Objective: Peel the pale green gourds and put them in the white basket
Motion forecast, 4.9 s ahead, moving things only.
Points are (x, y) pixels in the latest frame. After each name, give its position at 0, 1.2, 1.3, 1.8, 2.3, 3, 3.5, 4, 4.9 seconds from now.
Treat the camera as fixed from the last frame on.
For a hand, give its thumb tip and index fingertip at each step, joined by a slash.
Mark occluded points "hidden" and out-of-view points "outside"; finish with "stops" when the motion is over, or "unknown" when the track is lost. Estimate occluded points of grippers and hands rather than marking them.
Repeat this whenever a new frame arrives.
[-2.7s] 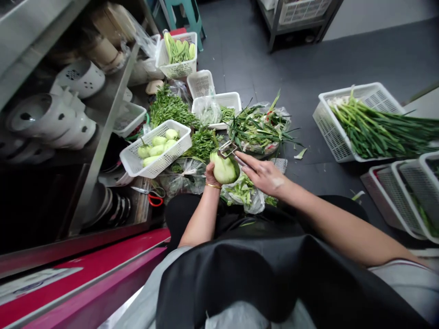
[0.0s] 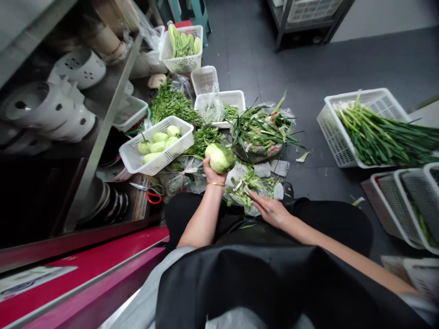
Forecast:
pale green gourd: (219, 158) (222, 159) (217, 161) (224, 163) (220, 159) (230, 165) (227, 163) (224, 162) (220, 159)
metal vegetable peeler: hidden (268, 201) (261, 181) (261, 206) (261, 201) (260, 194) (261, 199) (254, 186) (248, 186)
left hand: (208, 153)/(218, 147) (210, 158)/(216, 145) (205, 157)/(222, 151) (215, 155)/(220, 151) (205, 154)/(220, 148) (225, 163)/(224, 153) (216, 157)/(222, 151) (217, 154)/(220, 152) (212, 152)/(211, 150)

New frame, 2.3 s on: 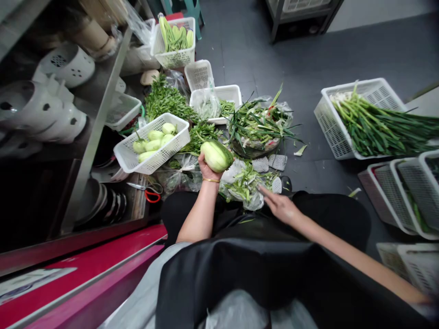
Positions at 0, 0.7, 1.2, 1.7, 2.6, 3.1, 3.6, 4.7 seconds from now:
pale green gourd: (217, 156) (227, 162) (224, 160) (221, 159) (217, 157) (213, 155) (226, 162) (230, 160)
metal vegetable peeler: (259, 197) (258, 190) (259, 194) (251, 182) (246, 183) (257, 187) (244, 169) (264, 195)
left hand: (201, 152)/(217, 145) (222, 160)/(220, 150) (213, 155)/(218, 148) (214, 151)/(217, 149) (208, 149)/(208, 148) (202, 152)/(218, 145) (222, 159)/(223, 149) (222, 157)/(225, 148)

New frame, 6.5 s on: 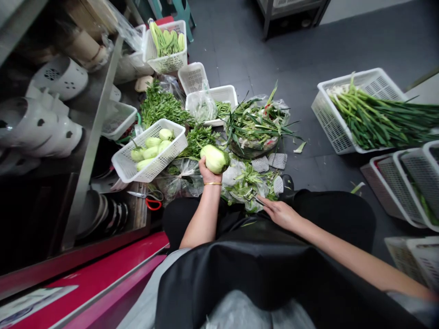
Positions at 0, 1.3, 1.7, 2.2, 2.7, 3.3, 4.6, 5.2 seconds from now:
pale green gourd: (215, 159) (219, 166) (227, 167) (228, 163) (222, 161) (221, 166) (226, 162) (216, 159)
metal vegetable peeler: hidden (252, 161) (239, 167) (245, 187) (248, 188) (237, 156) (257, 205) (258, 184)
left hand: (205, 155)/(210, 148) (207, 162)/(223, 157) (221, 163)/(224, 153) (219, 159)/(222, 153) (211, 157)/(217, 151) (209, 160)/(220, 152) (218, 158)/(221, 150) (209, 159)/(209, 149)

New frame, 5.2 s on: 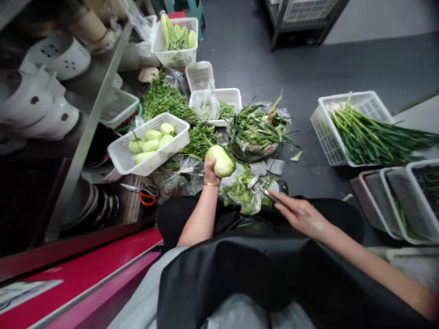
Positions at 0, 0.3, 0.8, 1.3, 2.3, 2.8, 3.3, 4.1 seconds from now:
pale green gourd: (221, 161) (224, 162) (222, 161) (216, 161) (236, 170) (249, 209) (250, 210) (228, 169)
metal vegetable peeler: (261, 188) (238, 163) (235, 160) (249, 196) (248, 157) (272, 183) (258, 202) (233, 160)
left hand: (214, 160)/(214, 150) (219, 160)/(217, 149) (212, 159)/(218, 149) (204, 158)/(215, 148) (230, 167)/(232, 154) (241, 184)/(255, 190) (259, 199)/(256, 193) (220, 148)/(223, 154)
right hand: (273, 203)/(261, 187) (252, 185)/(244, 170) (252, 186)/(244, 171) (259, 200)/(249, 186) (262, 172)/(252, 160) (268, 190)/(265, 183) (254, 195)/(249, 198) (246, 175)/(238, 157)

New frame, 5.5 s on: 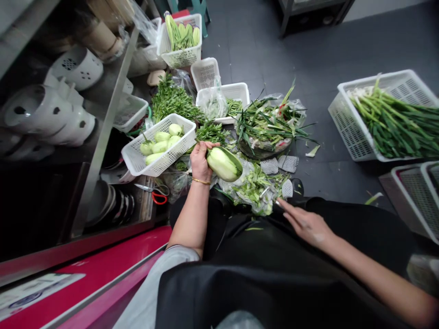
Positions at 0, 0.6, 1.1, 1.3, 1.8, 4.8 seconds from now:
pale green gourd: (224, 164) (223, 161) (224, 165) (227, 168) (225, 168) (215, 160)
metal vegetable peeler: (274, 198) (271, 178) (266, 180) (264, 181) (266, 184) (231, 171)
left hand: (205, 142)/(211, 149) (198, 141)/(206, 150) (206, 145)/(214, 155) (204, 145)/(213, 156) (201, 145)/(210, 156) (194, 139)/(207, 146)
right hand: (283, 210)/(274, 195) (283, 198)/(275, 179) unknown

